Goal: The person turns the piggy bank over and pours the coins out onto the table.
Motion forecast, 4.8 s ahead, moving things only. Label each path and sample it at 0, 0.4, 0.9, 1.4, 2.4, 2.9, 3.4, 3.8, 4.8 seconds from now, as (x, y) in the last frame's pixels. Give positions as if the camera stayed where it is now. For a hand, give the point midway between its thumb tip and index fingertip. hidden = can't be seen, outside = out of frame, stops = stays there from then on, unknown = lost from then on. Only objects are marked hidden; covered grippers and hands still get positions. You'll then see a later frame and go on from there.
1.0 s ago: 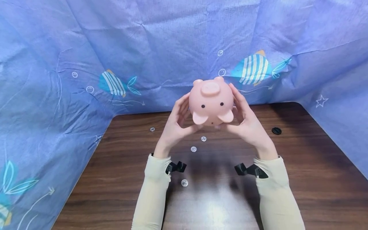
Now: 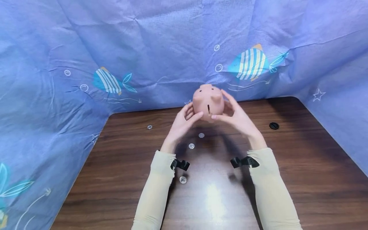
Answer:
pink piggy bank: (208, 103) (210, 98) (207, 117) (212, 103) (211, 102) (207, 119) (208, 93) (208, 107) (211, 96)
left hand: (199, 107) (195, 105) (199, 117) (195, 108) (192, 105) (200, 122) (196, 103) (202, 114) (198, 104)
right hand: (218, 103) (223, 102) (215, 114) (223, 105) (225, 102) (213, 119) (218, 101) (215, 111) (222, 100)

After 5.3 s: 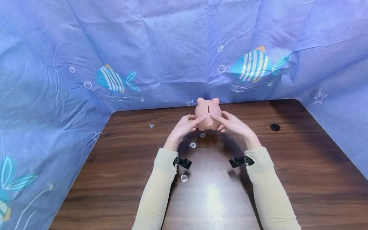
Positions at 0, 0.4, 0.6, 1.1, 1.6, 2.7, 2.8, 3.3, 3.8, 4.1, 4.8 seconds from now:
pink piggy bank: (208, 114) (208, 114) (208, 113) (210, 94) (216, 95) (216, 90) (221, 90) (209, 112) (210, 99) (220, 92) (208, 103)
left hand: (201, 118) (201, 118) (201, 117) (200, 100) (199, 103) (203, 98) (203, 100) (203, 115) (203, 104) (203, 102) (200, 106)
right hand: (215, 114) (215, 115) (215, 113) (223, 96) (233, 100) (229, 93) (235, 94) (217, 111) (221, 99) (235, 96) (218, 101)

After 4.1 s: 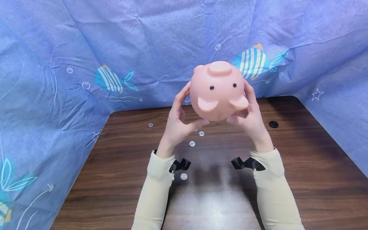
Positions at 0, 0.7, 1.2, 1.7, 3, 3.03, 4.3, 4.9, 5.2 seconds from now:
pink piggy bank: (217, 91) (206, 102) (208, 91) (208, 110) (221, 96) (221, 97) (206, 87) (206, 110) (206, 110)
left hand: (200, 101) (198, 105) (198, 98) (202, 114) (193, 107) (193, 107) (193, 96) (198, 110) (198, 113)
right hand: (231, 94) (216, 100) (220, 92) (217, 107) (241, 106) (240, 105) (220, 91) (215, 108) (214, 110)

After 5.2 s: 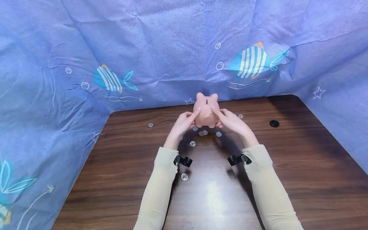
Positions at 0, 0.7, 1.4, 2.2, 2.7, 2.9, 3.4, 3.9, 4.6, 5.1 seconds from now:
pink piggy bank: (206, 110) (207, 98) (207, 87) (208, 108) (209, 86) (208, 87) (205, 105) (207, 99) (212, 106) (211, 109)
left hand: (198, 113) (198, 100) (191, 96) (199, 112) (193, 96) (194, 97) (196, 106) (197, 101) (202, 103) unknown
right hand: (215, 110) (219, 96) (223, 90) (218, 107) (225, 90) (222, 90) (215, 102) (218, 97) (224, 100) (222, 105)

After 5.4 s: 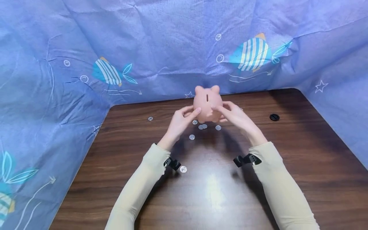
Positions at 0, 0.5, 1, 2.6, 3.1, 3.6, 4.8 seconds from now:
pink piggy bank: (208, 104) (209, 98) (206, 105) (210, 102) (207, 109) (206, 112) (221, 98)
left hand: (198, 105) (196, 105) (198, 107) (200, 104) (196, 106) (199, 110) (212, 99)

